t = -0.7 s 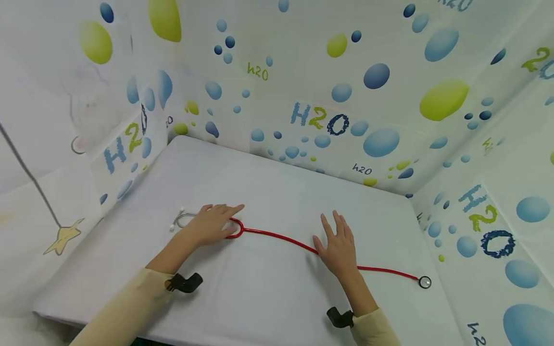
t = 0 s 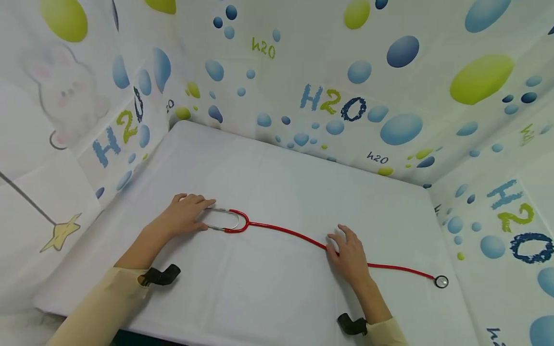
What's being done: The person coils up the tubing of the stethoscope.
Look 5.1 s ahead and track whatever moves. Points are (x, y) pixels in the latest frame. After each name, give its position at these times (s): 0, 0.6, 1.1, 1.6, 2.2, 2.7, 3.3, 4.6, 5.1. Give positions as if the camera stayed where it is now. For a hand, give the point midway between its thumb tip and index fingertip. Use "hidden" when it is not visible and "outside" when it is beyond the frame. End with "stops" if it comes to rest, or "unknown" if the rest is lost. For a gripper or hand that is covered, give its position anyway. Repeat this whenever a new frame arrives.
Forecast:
red stethoscope: (296, 235) (293, 233) (293, 232) (298, 230) (303, 234) (308, 235) (324, 229) (296, 235) (285, 235)
left hand: (204, 215) (202, 222) (202, 224) (203, 222) (207, 229) (214, 235) (235, 227) (261, 205) (264, 205)
right hand: (322, 241) (318, 246) (317, 248) (322, 245) (331, 238) (340, 231) (348, 238) (305, 265) (293, 270)

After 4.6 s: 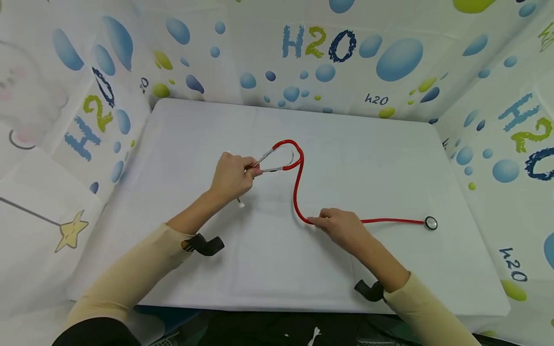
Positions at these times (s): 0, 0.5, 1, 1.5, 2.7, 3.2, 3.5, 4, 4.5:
red stethoscope: (296, 197) (285, 199) (278, 203) (276, 204) (288, 204) (285, 204) (292, 208) (315, 189) (297, 205)
left hand: (254, 172) (257, 172) (255, 174) (256, 175) (260, 178) (266, 186) (266, 188) (276, 195) (277, 197)
right hand: (307, 225) (295, 231) (287, 234) (281, 233) (287, 229) (284, 228) (290, 224) (290, 216) (294, 197)

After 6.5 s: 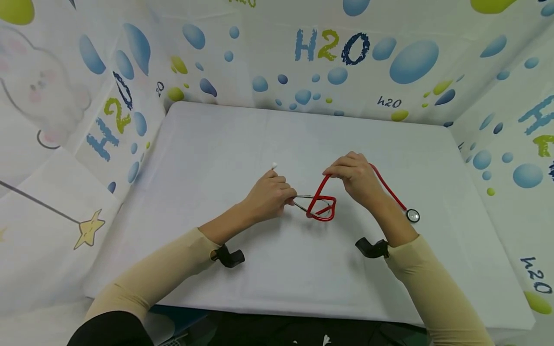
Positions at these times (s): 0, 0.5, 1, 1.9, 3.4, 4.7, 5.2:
red stethoscope: (313, 204) (314, 206) (317, 208) (318, 209) (306, 183) (292, 179) (293, 181)
left hand: (287, 198) (291, 200) (294, 202) (302, 203) (284, 178) (273, 175) (271, 179)
right hand: (320, 173) (322, 174) (316, 176) (303, 181) (299, 201) (312, 219) (317, 224)

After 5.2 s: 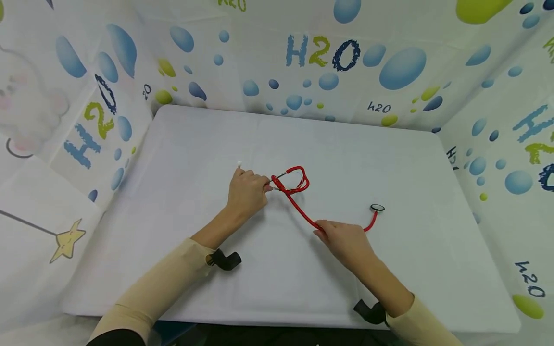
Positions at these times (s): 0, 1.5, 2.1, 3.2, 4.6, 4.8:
red stethoscope: (285, 187) (293, 201) (299, 215) (315, 225) (318, 211) (315, 208)
left hand: (262, 185) (270, 195) (278, 209) (296, 220) (296, 205) (295, 203)
right hand: (310, 230) (319, 217) (314, 207) (318, 195) (323, 189) (326, 186)

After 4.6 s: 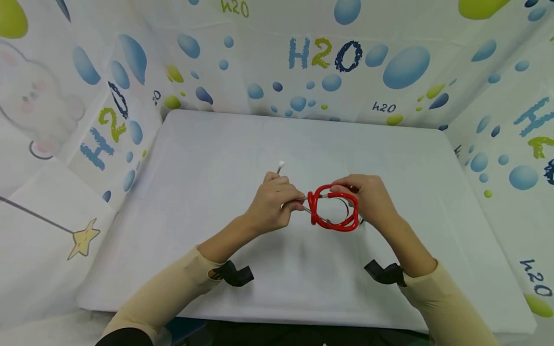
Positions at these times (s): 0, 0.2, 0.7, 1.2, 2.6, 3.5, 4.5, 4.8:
red stethoscope: (320, 209) (318, 206) (313, 202) (303, 189) (293, 178) (293, 182) (292, 193) (290, 194)
left hand: (299, 203) (297, 201) (292, 195) (284, 187) (274, 174) (274, 179) (273, 190) (267, 194)
right hand: (326, 187) (328, 184) (324, 188) (318, 194) (300, 211) (295, 239) (289, 239) (289, 239)

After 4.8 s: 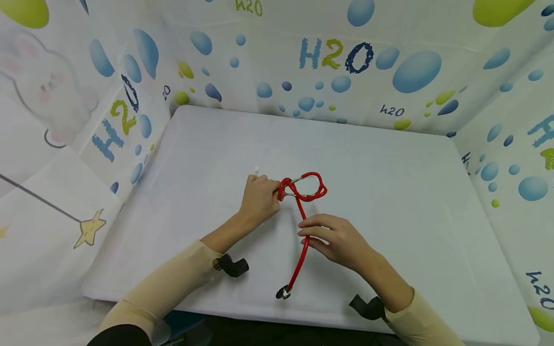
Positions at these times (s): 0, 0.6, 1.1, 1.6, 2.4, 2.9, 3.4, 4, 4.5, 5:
red stethoscope: (296, 194) (297, 197) (299, 205) (301, 206) (306, 212) (304, 213) (305, 212) (308, 202) (307, 193) (304, 185)
left hand: (273, 193) (275, 196) (278, 203) (277, 208) (280, 212) (282, 214) (282, 210) (286, 199) (285, 190) (281, 183)
right hand: (294, 239) (295, 233) (296, 228) (305, 208) (304, 184) (306, 166) (308, 173) (308, 177) (311, 181) (308, 194)

